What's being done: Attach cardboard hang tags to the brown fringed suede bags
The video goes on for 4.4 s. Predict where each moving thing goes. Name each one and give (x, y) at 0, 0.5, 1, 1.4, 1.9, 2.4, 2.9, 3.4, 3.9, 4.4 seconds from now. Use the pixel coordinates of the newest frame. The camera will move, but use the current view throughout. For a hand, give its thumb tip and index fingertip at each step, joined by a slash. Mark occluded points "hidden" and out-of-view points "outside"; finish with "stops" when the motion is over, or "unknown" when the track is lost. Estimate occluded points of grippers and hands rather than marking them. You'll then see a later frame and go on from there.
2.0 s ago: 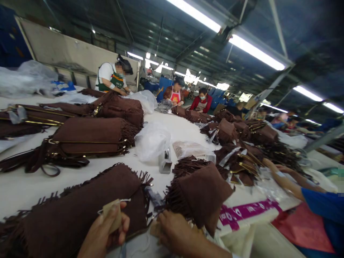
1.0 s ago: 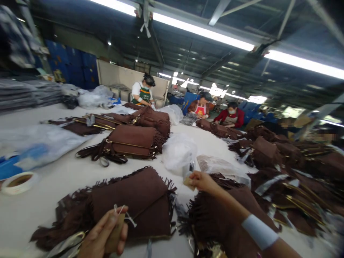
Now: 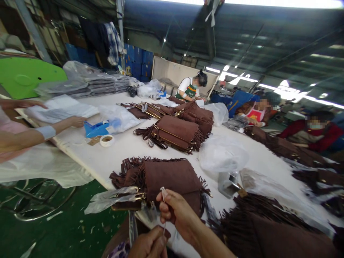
cardboard hang tag with string: hidden hidden hidden hidden (145, 225) (149, 227) (145, 218) (146, 216) (144, 215) (141, 218)
right hand: (163, 192)/(159, 200) (152, 216)/(151, 232) (157, 249)/(153, 237) (144, 231)/(144, 232) (156, 205)/(152, 207) (157, 197)/(155, 202) (153, 192)/(150, 197) (153, 190)/(149, 195) (150, 191)/(147, 197) (151, 196)/(146, 198)

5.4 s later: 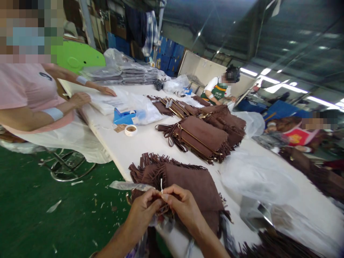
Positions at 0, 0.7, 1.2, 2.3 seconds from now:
right hand: (164, 196)/(162, 198) (168, 195)/(163, 198) (168, 197)/(165, 201) (168, 202)/(163, 204)

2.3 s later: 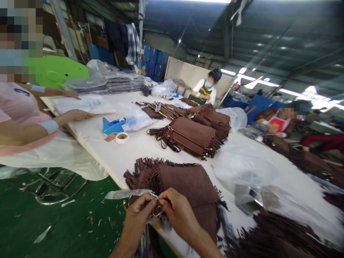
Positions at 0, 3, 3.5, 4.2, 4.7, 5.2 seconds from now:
brown fringed suede bag: (185, 188) (190, 193) (191, 185) outside outside outside
cardboard hang tag with string: (156, 224) hidden hidden outside outside outside
right hand: (165, 201)/(160, 203) (188, 187)/(186, 171) (188, 186)/(189, 182) outside outside/(326, 255) outside/(329, 254)

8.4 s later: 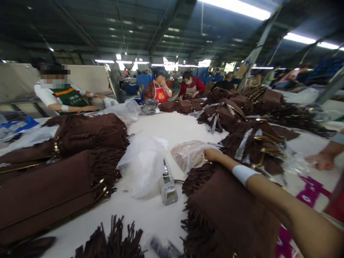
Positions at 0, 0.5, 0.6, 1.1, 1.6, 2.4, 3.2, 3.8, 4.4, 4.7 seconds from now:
cardboard hang tag with string: hidden hidden hidden (138, 249) outside outside outside outside outside outside
right hand: (203, 157)/(204, 155) (209, 151)/(211, 151) (207, 151)/(209, 153) (144, 256)/(152, 255) outside outside unknown

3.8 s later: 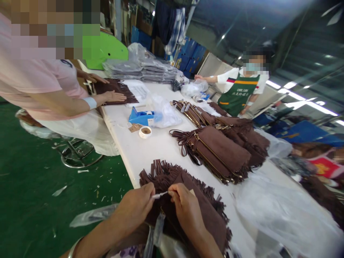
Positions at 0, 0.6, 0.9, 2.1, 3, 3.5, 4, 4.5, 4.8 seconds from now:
cardboard hang tag with string: (192, 193) (190, 197) (190, 198) (187, 197) (175, 199) (169, 200) (155, 190) (140, 180) outside
left hand: (152, 197)/(153, 200) (150, 203)/(159, 195) (158, 196)/(160, 193) (155, 181)/(157, 184) (162, 188)/(160, 194) (164, 196)/(168, 185) (167, 200)/(165, 201) (146, 182)/(147, 183) (123, 175)/(122, 172)
right hand: (175, 193)/(170, 195) (172, 195)/(167, 198) (169, 195)/(165, 197) (164, 189)/(159, 189) (173, 191)/(168, 191) (176, 199)/(173, 198) (169, 201)/(164, 194) (179, 197)/(175, 197) (183, 232)/(183, 205)

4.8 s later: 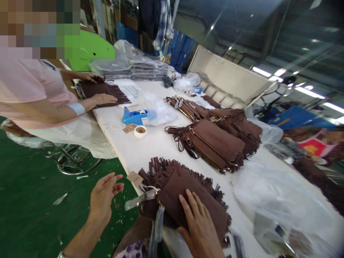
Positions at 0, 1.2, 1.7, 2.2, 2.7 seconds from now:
brown fringed suede bag: hidden (202, 211) (208, 225) stops
left hand: (121, 176)/(120, 173) (181, 213)/(171, 210) (186, 228)/(173, 220) stops
right hand: (185, 222)/(182, 198) (201, 225)/(198, 224) outside outside outside

